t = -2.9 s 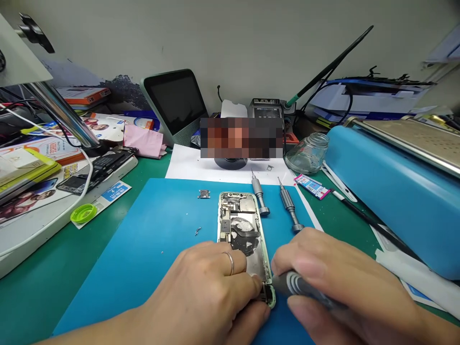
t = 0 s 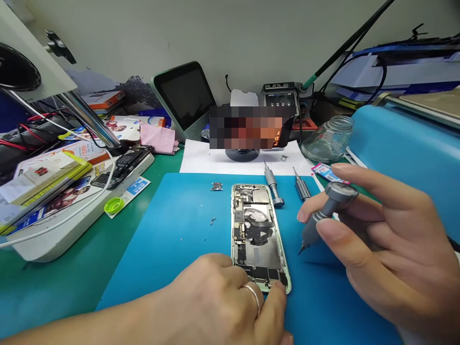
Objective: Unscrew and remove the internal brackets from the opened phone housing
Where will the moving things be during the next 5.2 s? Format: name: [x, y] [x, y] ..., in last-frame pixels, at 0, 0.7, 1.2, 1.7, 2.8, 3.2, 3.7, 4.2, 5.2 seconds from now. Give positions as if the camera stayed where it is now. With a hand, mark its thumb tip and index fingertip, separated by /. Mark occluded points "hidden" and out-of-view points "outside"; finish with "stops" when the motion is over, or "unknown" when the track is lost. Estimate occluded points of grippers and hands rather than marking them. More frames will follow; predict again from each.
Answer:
grey precision screwdriver: [321, 217] [306, 200] [343, 207] [298, 257] [309, 314] [321, 333] [299, 296] [267, 276] [258, 288]
small square metal bracket: [217, 187] [229, 196] [240, 205] [278, 256] [255, 263] [254, 276] [254, 256] [247, 253] [235, 247]
left hand: [294, 321]/[283, 287] [219, 181]/[218, 187] [240, 192]/[229, 214] [274, 250]/[254, 265] [268, 243]/[242, 262] [270, 249]/[240, 265] [234, 195]/[215, 216] [215, 238]/[196, 238] [212, 242]/[193, 240]
right hand: [320, 216]/[333, 161] [303, 196]/[292, 166] [330, 211]/[324, 195] [276, 269]/[273, 256] [285, 278]/[262, 277] [301, 302]/[264, 284] [290, 261]/[264, 268] [270, 248]/[247, 255] [262, 256]/[245, 261]

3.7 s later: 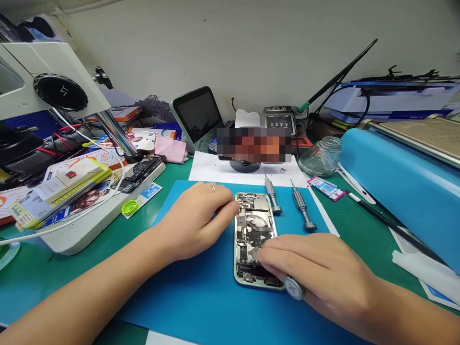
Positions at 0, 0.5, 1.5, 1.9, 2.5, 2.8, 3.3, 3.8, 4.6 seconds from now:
grey precision screwdriver: [291, 286] [266, 272] [258, 280] [256, 282] [261, 282] [266, 283] [282, 277] [276, 280] [323, 232]
small square metal bracket: [254, 254] [248, 251] [236, 247] [236, 247] [237, 247] [239, 247] [240, 249] stops
left hand: [238, 201]/[222, 219] [220, 239]/[205, 237] [218, 242]/[202, 239] [219, 242]/[203, 239] [221, 244]/[205, 242] [224, 248]/[210, 247] [230, 248]/[215, 252] [230, 253]/[215, 255] [204, 182]/[196, 192]
right hand: [284, 257]/[263, 264] [268, 248]/[248, 255] [261, 253]/[247, 259] [262, 253]/[245, 257] [260, 256]/[241, 256] [260, 255]/[245, 263] [267, 252]/[255, 258] [263, 256]/[254, 266] [321, 218]/[294, 200]

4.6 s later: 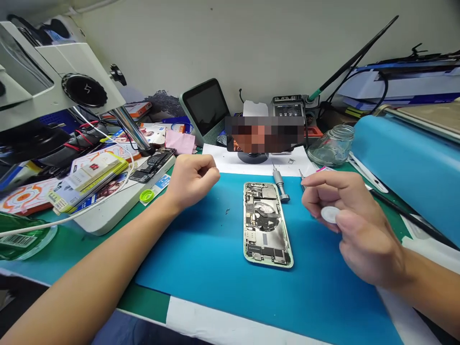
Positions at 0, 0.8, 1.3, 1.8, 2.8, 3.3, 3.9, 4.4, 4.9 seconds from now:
grey precision screwdriver: [330, 215] [316, 220] [307, 223] [305, 217] [365, 212] [319, 238] [320, 223] [303, 196] [285, 195]
left hand: [215, 172]/[208, 182] [229, 181]/[222, 179] [214, 174]/[212, 164] [206, 171]/[203, 161] [199, 168]/[196, 160] [196, 166]/[193, 158] [194, 168]/[191, 166] [191, 173]/[188, 169] [196, 173]/[193, 169]
right hand: [328, 202]/[302, 187] [294, 205]/[289, 193] [284, 213]/[281, 199] [288, 207]/[281, 194] [396, 204]/[324, 211] [297, 228]/[300, 231] [283, 206]/[275, 196] [286, 187]/[273, 183] [271, 197]/[270, 185]

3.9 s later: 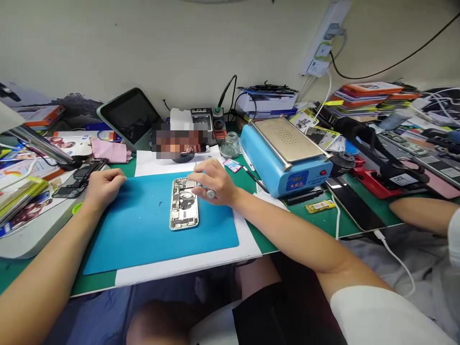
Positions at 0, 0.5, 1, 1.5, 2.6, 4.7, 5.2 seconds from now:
grey precision screwdriver: [209, 193] [202, 179] [198, 180] [203, 184] [217, 184] hidden hidden
left hand: [130, 170]/[128, 168] [129, 174]/[126, 170] [134, 174]/[131, 170] [139, 174]/[137, 168] [139, 170]/[139, 165] unknown
right hand: [186, 188]/[186, 182] [187, 176]/[187, 173] [189, 182]/[188, 175] [201, 183]/[193, 178] [205, 178]/[209, 174] [209, 168]/[202, 168] [204, 171]/[202, 172]

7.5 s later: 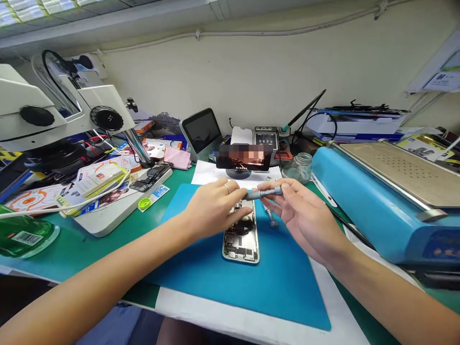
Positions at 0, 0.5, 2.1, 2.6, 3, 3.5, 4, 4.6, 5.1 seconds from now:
grey precision screwdriver: [262, 194] [255, 210] hidden [265, 193] [262, 191] stops
left hand: [251, 207]/[243, 199] [250, 219]/[246, 220] [207, 189]/[196, 188] [221, 204]/[230, 205] [230, 209]/[239, 208] [232, 211]/[237, 213] [230, 211]/[235, 216] stops
right hand: [281, 181]/[267, 189] [257, 218]/[260, 182] unknown

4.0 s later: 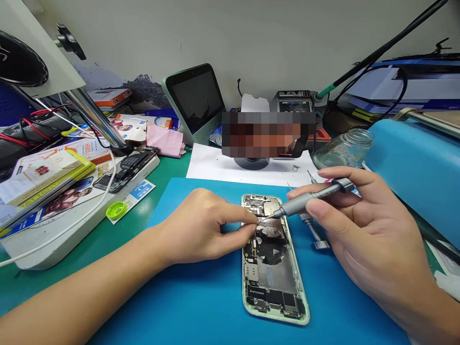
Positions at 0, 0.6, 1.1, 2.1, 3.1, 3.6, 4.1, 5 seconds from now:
grey precision screwdriver: [308, 199] [312, 202] [311, 199] [310, 199] [308, 200] [322, 197] [326, 198] [322, 197]
left hand: [251, 226]/[257, 231] [247, 225]/[252, 234] [246, 224]/[252, 234] [245, 223]/[251, 231] [246, 220]/[250, 233] [254, 215]/[255, 231] [258, 216]/[259, 231] [256, 220]/[256, 233]
right hand: [307, 195]/[317, 175] [302, 200]/[318, 178] [302, 199]/[317, 179] [301, 198]/[316, 177] [301, 198]/[319, 177] [311, 197]/[334, 174] [314, 199]/[339, 174] [313, 200]/[331, 156]

